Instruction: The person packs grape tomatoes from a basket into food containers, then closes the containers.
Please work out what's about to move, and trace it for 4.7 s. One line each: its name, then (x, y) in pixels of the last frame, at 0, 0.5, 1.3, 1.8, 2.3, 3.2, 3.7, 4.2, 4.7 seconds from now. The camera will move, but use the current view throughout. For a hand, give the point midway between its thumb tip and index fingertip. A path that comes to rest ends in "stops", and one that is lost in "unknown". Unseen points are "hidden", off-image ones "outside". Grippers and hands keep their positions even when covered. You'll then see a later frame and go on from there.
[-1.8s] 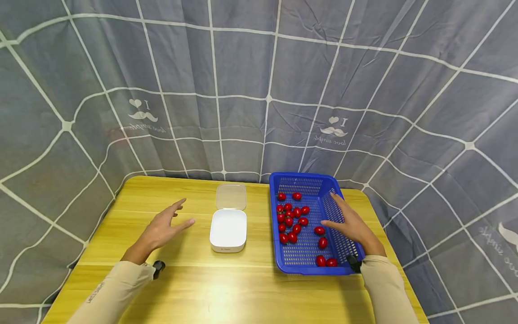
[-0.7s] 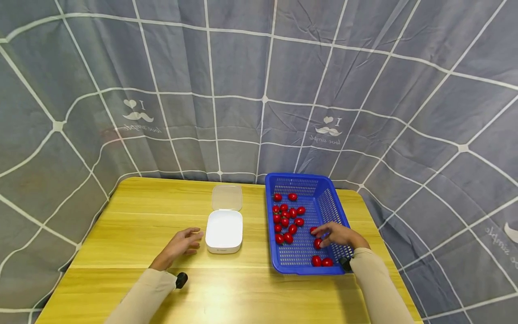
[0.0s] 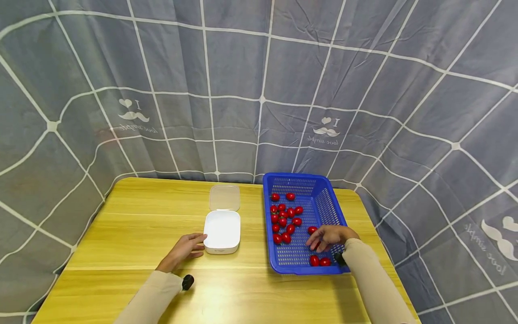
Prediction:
red grape tomato: (314, 260) (314, 260) (307, 261) (304, 260) (300, 244) (296, 225) (288, 220) (273, 217) (254, 214)
right hand: (310, 250) (311, 255) (304, 263) (302, 262) (298, 246) (294, 227) (285, 221) (269, 216) (249, 213)

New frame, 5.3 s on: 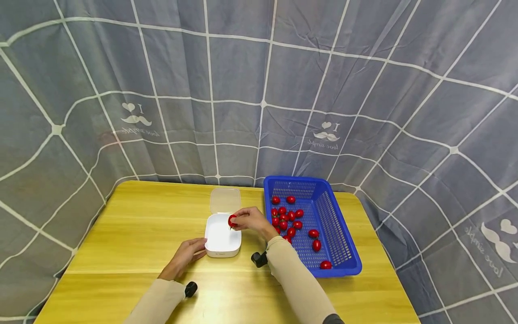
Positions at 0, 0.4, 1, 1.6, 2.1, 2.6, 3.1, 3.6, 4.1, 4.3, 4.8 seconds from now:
red grape tomato: (232, 221) (225, 221) (217, 228) stops
right hand: (228, 220) (220, 220) (212, 227) (213, 226) (221, 218) (245, 212) (267, 214) (287, 226) (303, 236) (308, 241) (316, 253)

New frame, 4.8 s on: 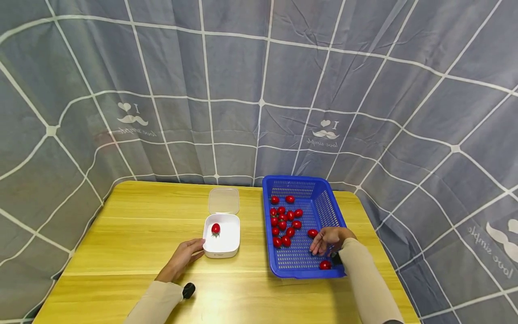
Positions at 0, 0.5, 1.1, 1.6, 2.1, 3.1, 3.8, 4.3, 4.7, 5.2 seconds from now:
red grape tomato: (325, 265) (325, 265) (322, 265) (315, 260) (302, 245) (280, 222) (255, 218) (232, 226) (221, 234) (215, 239)
right hand: (315, 253) (319, 261) (319, 265) (312, 261) (299, 244) (278, 220) (252, 217) (228, 225) (216, 234) (211, 238)

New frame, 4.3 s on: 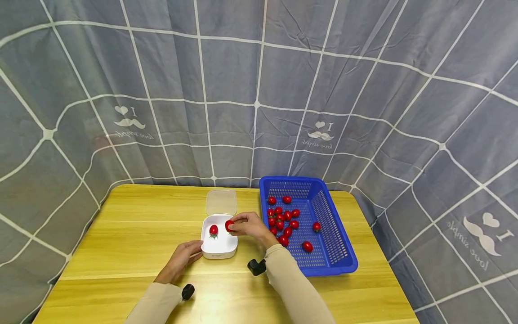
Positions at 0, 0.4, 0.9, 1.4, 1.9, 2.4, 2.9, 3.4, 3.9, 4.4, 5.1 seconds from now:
red grape tomato: (230, 226) (219, 234) (213, 239) (209, 244) (214, 239) stops
red grape tomato: (307, 247) (307, 247) (307, 247) (307, 247) (307, 247) (307, 247) (307, 247) (307, 247) (307, 247) (306, 256) (305, 263)
right hand: (226, 226) (214, 235) (208, 239) (208, 239) (219, 226) (243, 217) (273, 218) (295, 228) (303, 235) (302, 251) (300, 264)

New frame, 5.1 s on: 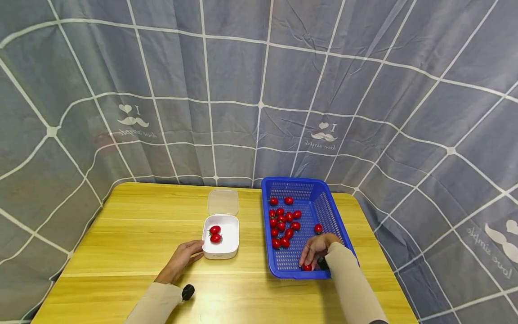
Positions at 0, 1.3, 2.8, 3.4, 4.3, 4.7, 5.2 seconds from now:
red grape tomato: (307, 266) (295, 244) (259, 226) (235, 231) (216, 238) (212, 244) (213, 248)
right hand: (301, 266) (290, 243) (253, 224) (230, 232) (210, 242) (206, 247) (212, 239)

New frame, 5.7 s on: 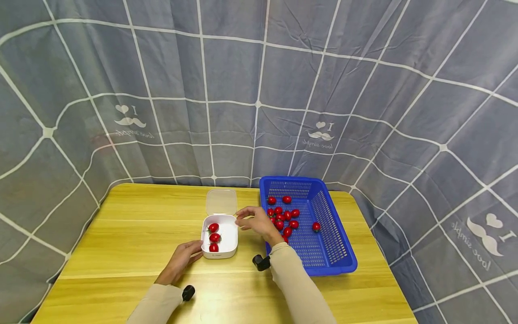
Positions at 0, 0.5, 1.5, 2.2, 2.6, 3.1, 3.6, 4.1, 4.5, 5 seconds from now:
red grape tomato: (316, 226) (316, 226) hidden (316, 226) (316, 228) (313, 230) (310, 232) (306, 231) (303, 226) (295, 219)
right hand: (234, 219) (268, 205) (309, 215) (311, 224) (311, 225) (312, 228) (308, 233) (303, 231) (300, 225) (293, 216)

